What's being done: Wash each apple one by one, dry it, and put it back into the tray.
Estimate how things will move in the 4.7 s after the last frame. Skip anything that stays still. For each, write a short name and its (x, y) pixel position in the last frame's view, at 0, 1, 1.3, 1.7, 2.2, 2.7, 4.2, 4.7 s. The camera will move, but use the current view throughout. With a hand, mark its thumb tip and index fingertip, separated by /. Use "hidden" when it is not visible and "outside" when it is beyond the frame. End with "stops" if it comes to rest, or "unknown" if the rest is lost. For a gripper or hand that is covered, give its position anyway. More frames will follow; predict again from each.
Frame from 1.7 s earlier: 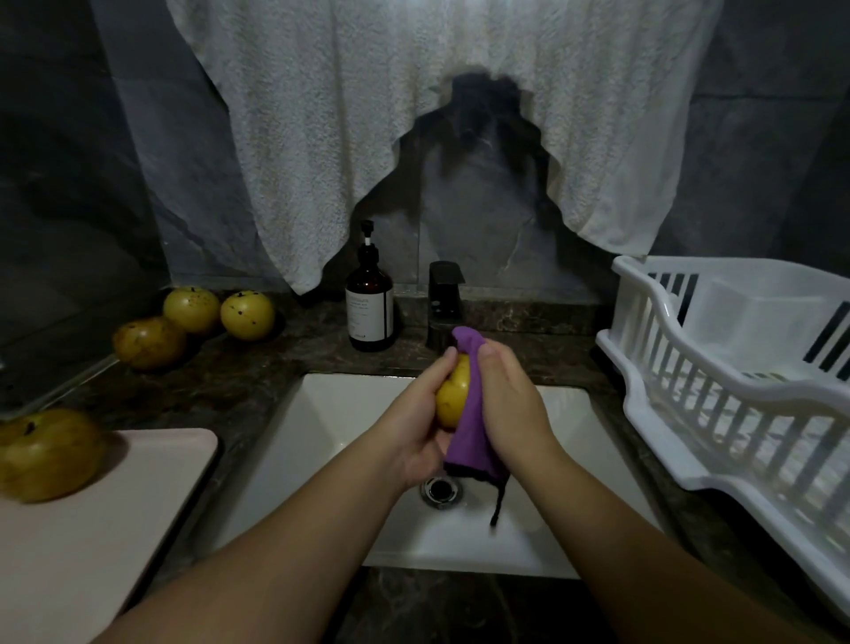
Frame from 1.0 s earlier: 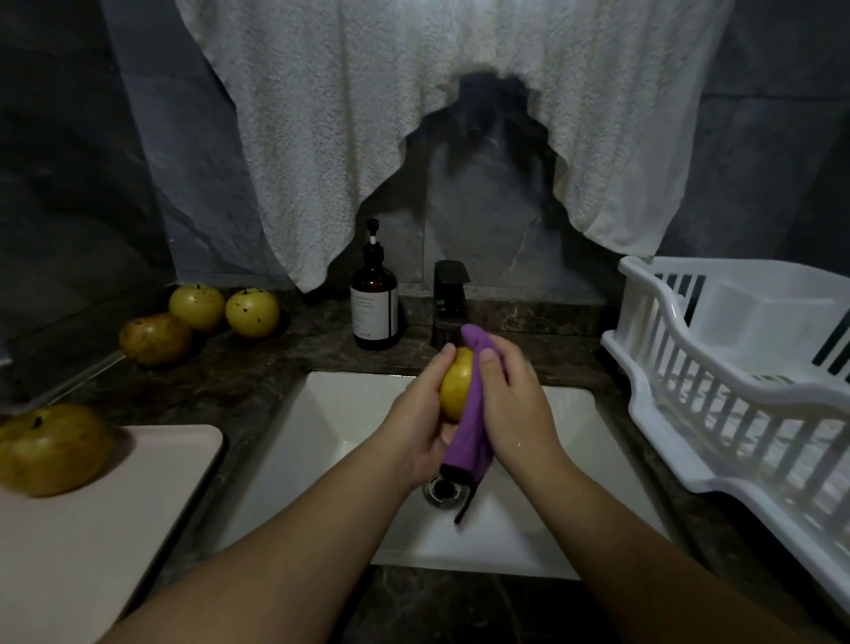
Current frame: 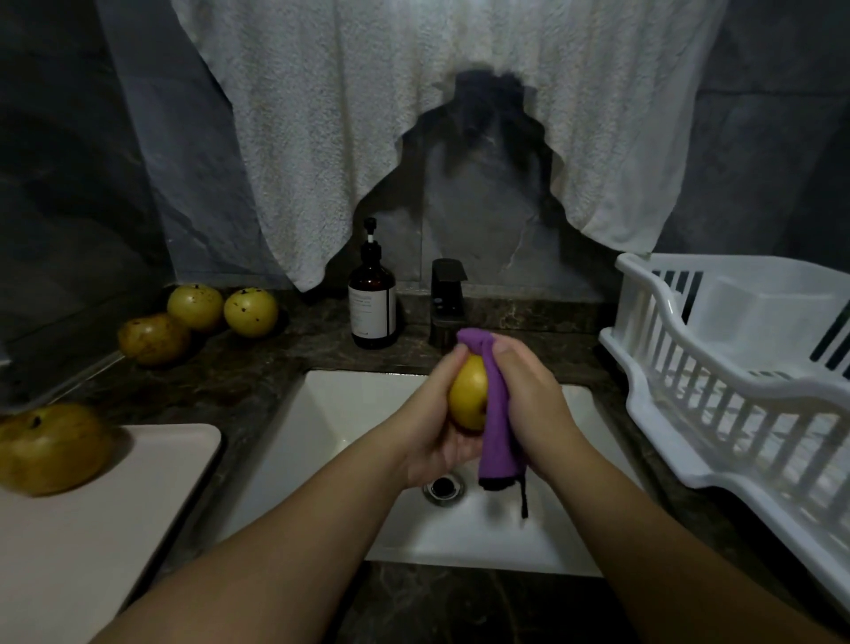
yellow apple with brown bruises: (471, 392) (464, 375) (452, 368) (454, 366) (468, 377) (445, 374) (446, 380) (451, 365)
purple cloth with black trim: (495, 414) (492, 409) (479, 408) (482, 411) (486, 418) (473, 403) (461, 417) (476, 409)
left hand: (479, 349)/(511, 389) (454, 343)/(500, 377) (447, 338)/(481, 358) (452, 340)/(480, 357) (473, 347)/(494, 372) (433, 340)/(478, 372) (442, 336)/(470, 357) (442, 332)/(463, 350)
right hand: (494, 338)/(471, 332) (491, 343)/(472, 324) (482, 350)/(466, 325) (490, 346)/(473, 327) (490, 342)/(466, 333) (476, 346)/(466, 327) (466, 354)/(456, 328) (473, 345)/(470, 329)

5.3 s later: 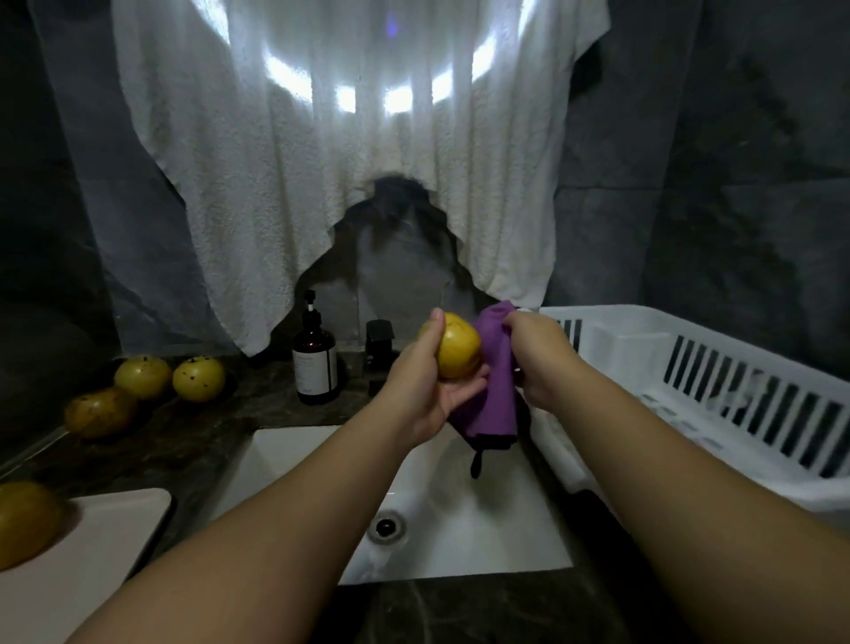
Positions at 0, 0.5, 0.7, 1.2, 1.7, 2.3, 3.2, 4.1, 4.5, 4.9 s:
yellow apple with brown bruises: (454, 347) (519, 334) (518, 365) (465, 382) (349, 412) (85, 508) (99, 514) (85, 514) stops
purple cloth with black trim: (493, 378) (590, 291) (568, 366) (538, 403) (562, 405) stops
large russet-yellow apple: (21, 523) (21, 523) (21, 523) (21, 523) (21, 523) (21, 523) outside stops
left hand: (446, 312)/(457, 328) (511, 295)/(520, 320) (512, 326)/(524, 354) (451, 340)/(474, 384) (330, 367)/(377, 410) outside/(79, 509) outside (21, 541)/outside (17, 547)/outside outside
right hand: (497, 324)/(491, 330) (600, 217)/(591, 215) (554, 345)/(545, 345) (546, 434)/(537, 436) (335, 428)/(359, 357) (55, 542)/(114, 438) (86, 548)/(132, 459) (73, 543)/(120, 455) (70, 544)/(120, 460) (61, 491)/(112, 421)

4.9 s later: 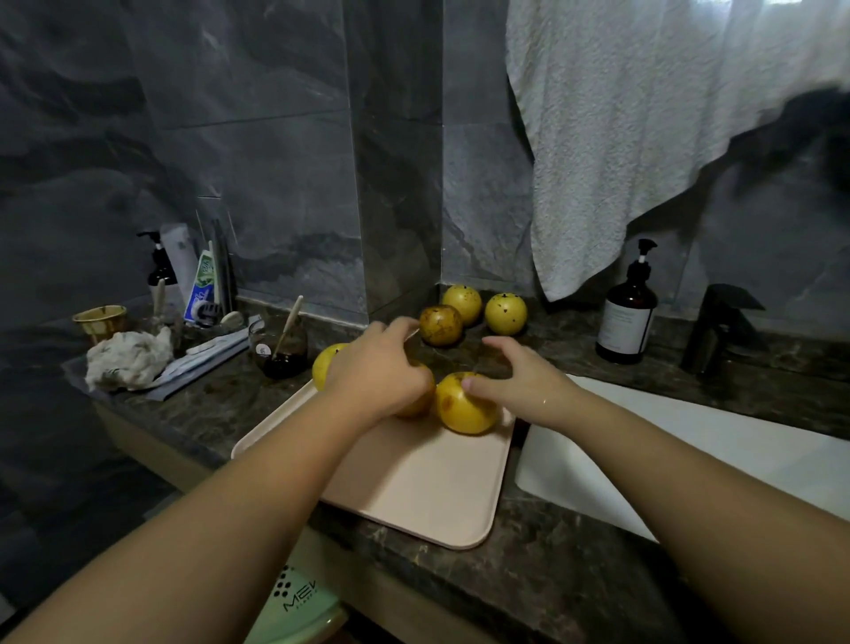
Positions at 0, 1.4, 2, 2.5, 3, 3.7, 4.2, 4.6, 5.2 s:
small brownish-yellow apple: (440, 325) (532, 325) (673, 380) (718, 406) (718, 421) (720, 426) (725, 419) stops
left hand: (423, 367)/(417, 318) (547, 310)/(535, 321) (707, 358)/(662, 362) (733, 386)/(713, 396) (730, 391)/(719, 413) (718, 376)/(718, 410) (712, 367)/(714, 397) (723, 371)/(710, 394) (724, 370)/(712, 390)
right hand: (462, 380)/(481, 334) (518, 338)/(530, 292) (729, 319)/(725, 310) (737, 325)/(741, 309) (731, 328)/(731, 296) (730, 387)/(716, 404) (731, 382)/(721, 392) (741, 381)/(719, 400) (740, 375)/(719, 399)

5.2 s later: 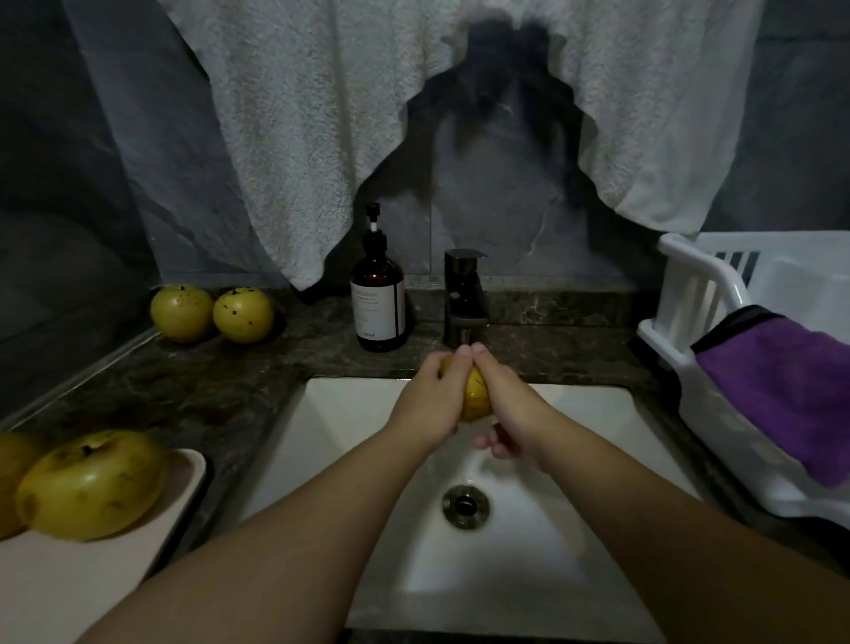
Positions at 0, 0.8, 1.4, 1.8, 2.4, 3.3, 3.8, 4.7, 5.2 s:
left hand: (460, 341)/(462, 362) (466, 340)/(465, 366) (460, 341)/(465, 364) (454, 343)/(477, 395) (443, 337)/(466, 376) (448, 341)/(460, 366) (472, 342)/(466, 358) (463, 340)/(464, 363) (449, 341)/(459, 353)
right hand: (473, 344)/(468, 370) (479, 345)/(474, 365) (479, 344)/(472, 370) (474, 347)/(470, 361) (490, 346)/(472, 397) (471, 354)/(474, 355) (474, 350)/(474, 358) (485, 351)/(472, 362) (485, 345)/(479, 359)

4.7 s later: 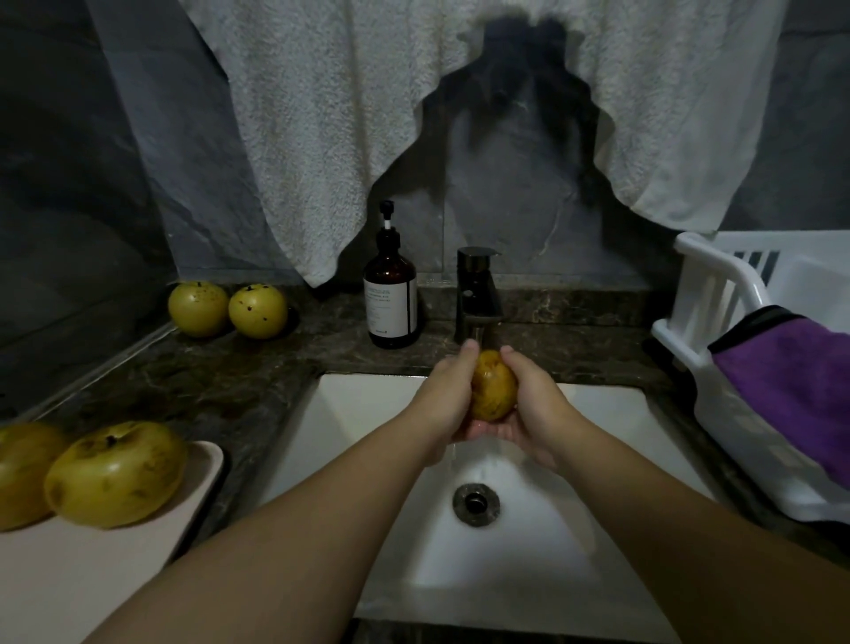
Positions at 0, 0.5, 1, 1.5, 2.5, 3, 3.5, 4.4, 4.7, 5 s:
left hand: (475, 338)/(475, 361) (461, 339)/(471, 351) (478, 345)/(477, 355) (478, 344)/(477, 342) (472, 347)/(465, 346) (476, 342)/(465, 346) (463, 341)/(468, 336) (485, 348)/(477, 350) (472, 340)/(466, 360) (463, 353)/(481, 390)
right hand: (497, 350)/(484, 361) (497, 343)/(490, 357) (501, 351)/(483, 367) (482, 346)/(480, 360) (481, 354)/(477, 357) (483, 347)/(477, 360) (486, 340)/(483, 360) (486, 336)/(476, 357) (478, 340)/(474, 347) (457, 385)/(478, 336)

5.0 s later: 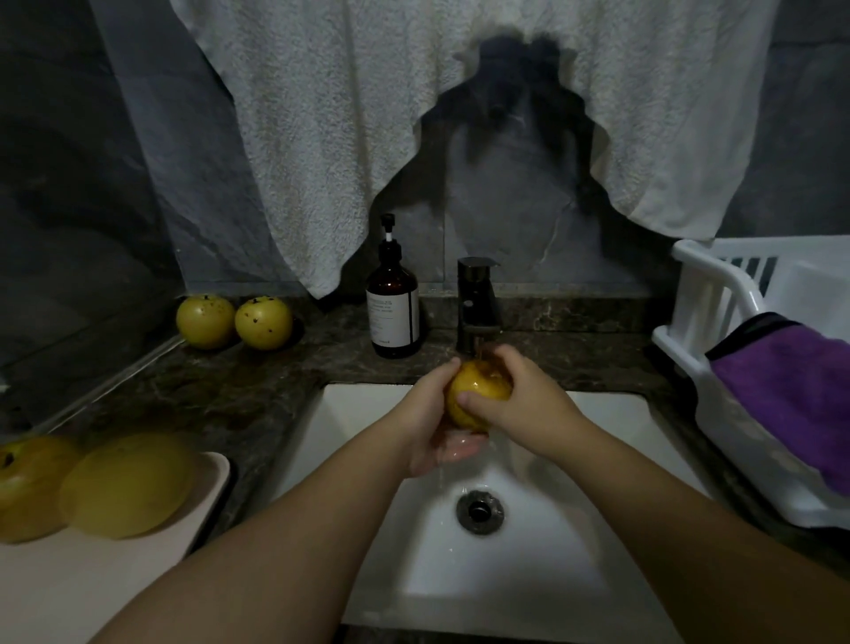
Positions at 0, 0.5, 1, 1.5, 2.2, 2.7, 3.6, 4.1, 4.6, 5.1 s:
left hand: (464, 362)/(482, 398) (460, 365)/(488, 384) (464, 362)/(494, 399) (477, 370)/(489, 388) (470, 367)/(479, 384) (468, 372)/(486, 384) (463, 359)/(471, 372) (474, 348)/(474, 364) (468, 350)/(470, 368) (468, 352)/(470, 378)
right hand: (458, 393)/(478, 345) (457, 409)/(466, 356) (461, 419)/(474, 371) (471, 431)/(471, 365) (467, 432)/(468, 365) (471, 434)/(473, 374) (489, 354)/(481, 373) (478, 348)/(482, 362) (480, 353)/(480, 362) (481, 354)/(482, 372)

